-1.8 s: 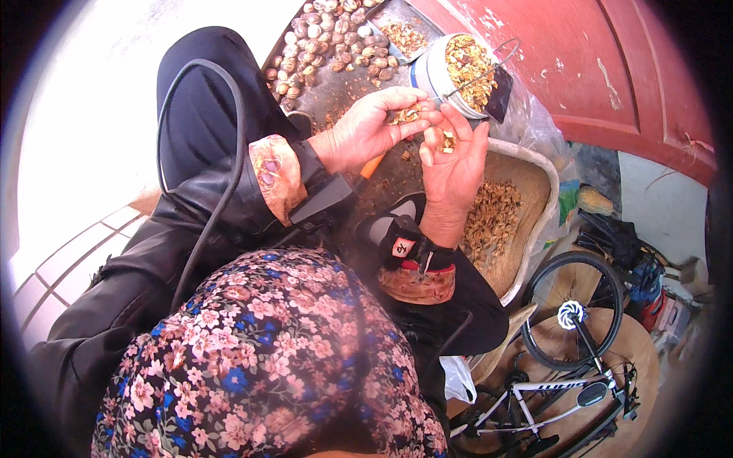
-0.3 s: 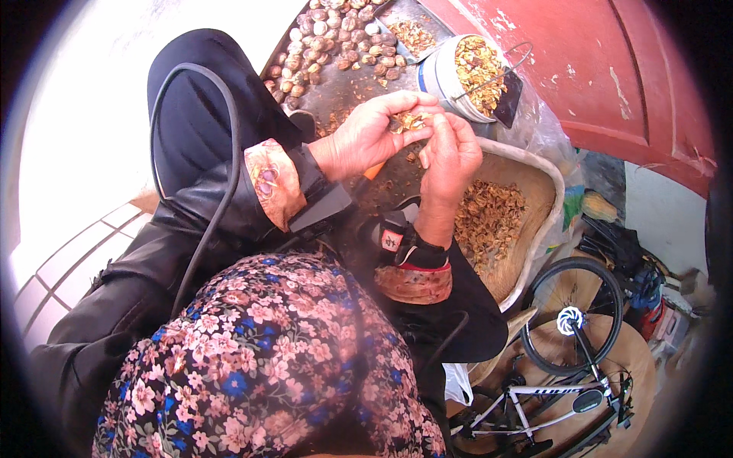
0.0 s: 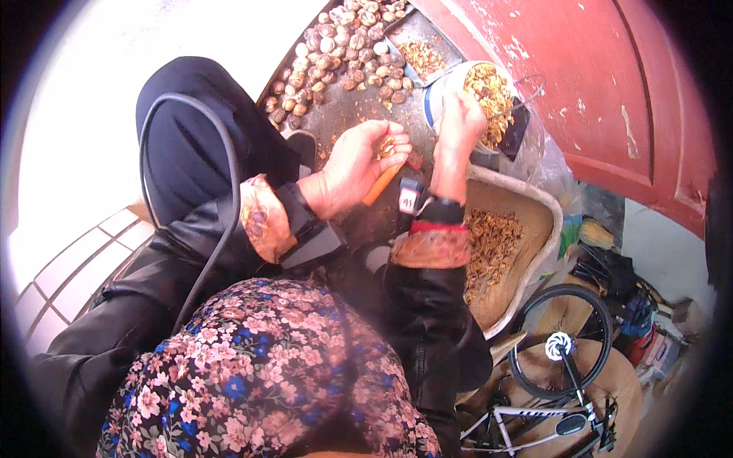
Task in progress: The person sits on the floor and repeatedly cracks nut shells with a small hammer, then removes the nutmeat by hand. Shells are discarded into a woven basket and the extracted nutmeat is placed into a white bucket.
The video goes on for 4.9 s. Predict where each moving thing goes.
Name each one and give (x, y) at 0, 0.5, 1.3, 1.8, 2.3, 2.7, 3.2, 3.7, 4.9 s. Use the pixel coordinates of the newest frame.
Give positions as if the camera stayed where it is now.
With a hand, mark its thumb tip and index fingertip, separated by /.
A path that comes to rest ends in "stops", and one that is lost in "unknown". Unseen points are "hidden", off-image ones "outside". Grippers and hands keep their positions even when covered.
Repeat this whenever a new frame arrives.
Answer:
cracked walnut pieces: (387, 148) (387, 130) (422, 145) (438, 151) (424, 144) (424, 142) (423, 146) (431, 138) hidden
left hand: (385, 125)/(402, 132) (378, 103)/(402, 106) (423, 118)/(449, 120) (437, 136)/(449, 136) (426, 113)/(446, 121) (420, 100)/(460, 113) (423, 101)/(463, 121) (425, 107)/(464, 127) (393, 127)/(393, 130)
right hand: (451, 89)/(449, 88) (457, 77)/(455, 73) (426, 148)/(431, 138) (436, 150)/(440, 143) (453, 151)/(445, 139) (477, 173)/(466, 174) (420, 160)/(430, 149) (447, 156)/(441, 149) (512, 157)/(502, 147)

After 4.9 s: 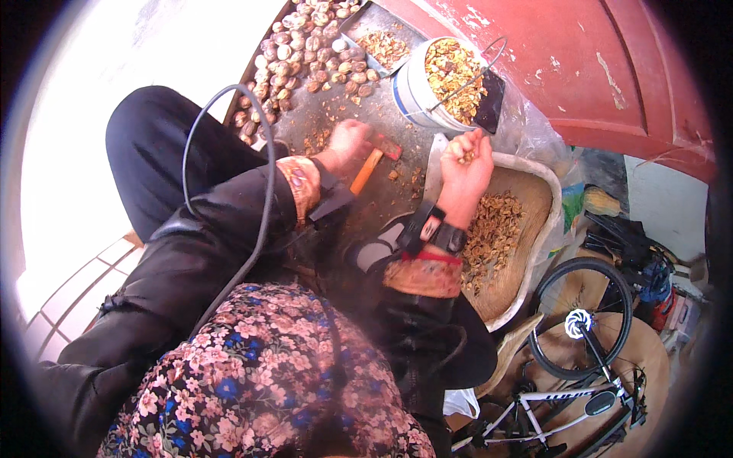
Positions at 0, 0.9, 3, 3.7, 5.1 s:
small hammer with orange handle: (364, 175) (355, 189) (338, 127) (347, 123) (336, 123)
left hand: (369, 127)/(371, 131) (314, 102)/(307, 91) (326, 118)/(326, 105) (326, 116)/(324, 103) (322, 113)/(321, 100)
right hand: (492, 136)/(480, 127) (357, 177)/(366, 181) (329, 137)/(346, 131) (332, 130)/(350, 123) (326, 131)/(342, 122)

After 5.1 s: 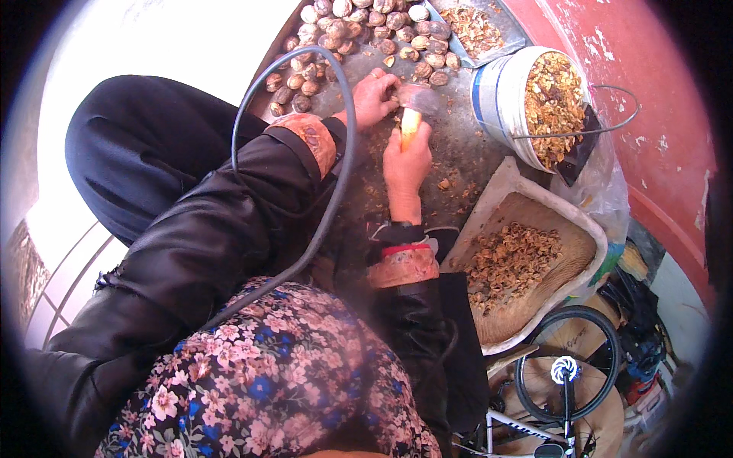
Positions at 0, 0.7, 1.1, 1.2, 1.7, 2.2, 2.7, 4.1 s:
small hammer with orange handle: (409, 129) (408, 127) (411, 124) (419, 130) (394, 177) stops
brown walnut: (393, 94) (392, 91) (391, 91) (394, 89) (453, 98) (485, 217) (465, 294) (467, 275)
left hand: (395, 104)/(397, 88) (397, 102)/(398, 86) (396, 100)/(394, 84) (398, 100)/(396, 83) (445, 89)/(463, 91) (478, 194)/(497, 203) (465, 281)/(478, 286) (465, 264)/(470, 268)
right hand: (395, 131)/(416, 124) (395, 130)/(415, 124) (395, 125)/(415, 125) (401, 128)/(421, 128) (430, 153)/(445, 151) (474, 238)/(508, 213) (444, 299)/(475, 288) (454, 287)/(482, 275)

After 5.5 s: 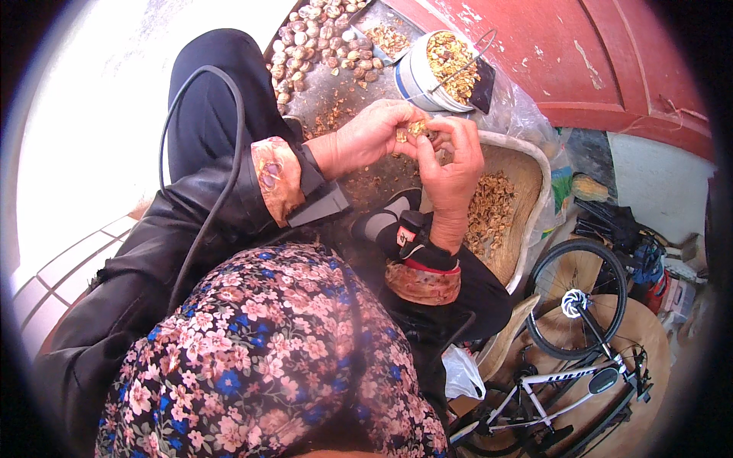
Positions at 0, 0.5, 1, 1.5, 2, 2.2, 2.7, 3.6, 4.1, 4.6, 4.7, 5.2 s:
brown walnut: (415, 129) (418, 122) (421, 126) (431, 126) (421, 120) (422, 121) (419, 126) stops
left hand: (418, 113)/(430, 121) (410, 102)/(430, 114) (422, 112)/(428, 119) (422, 115)/(431, 119) (416, 107)/(429, 116) (417, 109)/(428, 118) (421, 119)/(425, 123) (414, 111)/(426, 118) (419, 121)/(432, 119) (419, 135)/(428, 124) (418, 130)/(426, 123) (415, 130)/(420, 126)
right hand: (426, 138)/(434, 125) (426, 134)/(441, 130) (423, 135)/(436, 123) (429, 138)/(440, 121) (486, 157)/(495, 147) (474, 152)/(498, 143) (426, 133)/(435, 117) (425, 133)/(436, 123) (434, 132)/(442, 124) (434, 133)/(437, 125) (434, 133)/(439, 125) (423, 141)/(433, 126)

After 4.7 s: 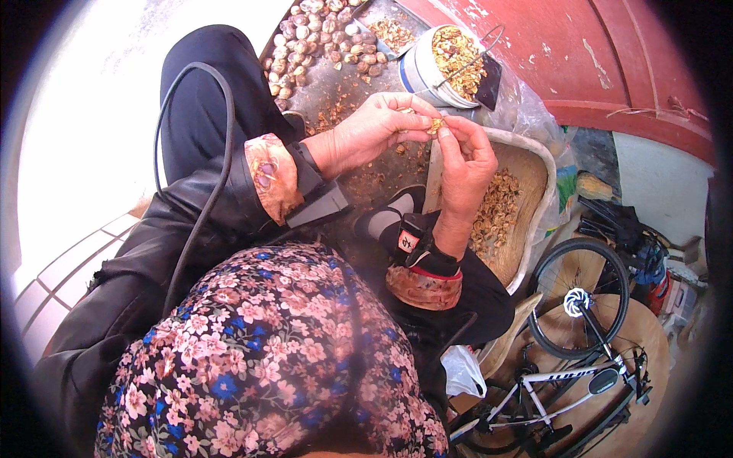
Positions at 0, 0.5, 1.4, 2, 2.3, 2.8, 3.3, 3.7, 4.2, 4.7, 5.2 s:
brown walnut: (434, 125) (429, 126) (407, 121) (423, 137) (421, 132) (411, 132) (391, 125) (390, 113) (373, 103) (364, 82) (360, 85)
left hand: (426, 126)/(434, 118) (423, 125)/(428, 121) (429, 135)/(427, 131) (424, 123)/(428, 126) (417, 113)/(429, 120) (414, 114)/(423, 117) (394, 106)/(400, 107) (388, 99)/(390, 98) (363, 91)/(367, 89) (352, 73)/(357, 69) (352, 74)/(357, 70)
right hand: (443, 129)/(448, 120) (431, 137)/(441, 122) (429, 140)/(436, 128) (433, 144)/(440, 128) (452, 144)/(451, 128) (430, 130)/(432, 124) (407, 122)/(409, 124) (396, 115)/(400, 111) (383, 99)/(385, 98) (375, 77)/(375, 75) (372, 80)/(375, 80)

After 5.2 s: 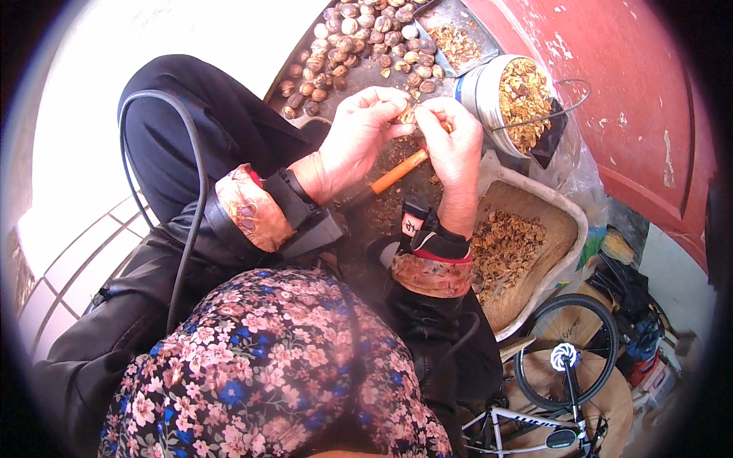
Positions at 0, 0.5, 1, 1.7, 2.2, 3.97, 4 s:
brown walnut: (405, 114) (401, 116) (398, 121) (397, 109) (398, 123) (428, 160) (427, 161)
left hand: (400, 101)/(406, 97) (395, 102)/(401, 99) (388, 108)/(395, 103) (388, 99)/(393, 98) (391, 97)/(404, 100) (440, 128)/(458, 133) (441, 131)/(456, 136)
right hand: (419, 111)/(422, 111) (411, 117)/(415, 115) (408, 122)/(410, 121) (464, 63)/(461, 61) (412, 116)/(411, 107) (459, 154)/(465, 152) (459, 155)/(466, 152)

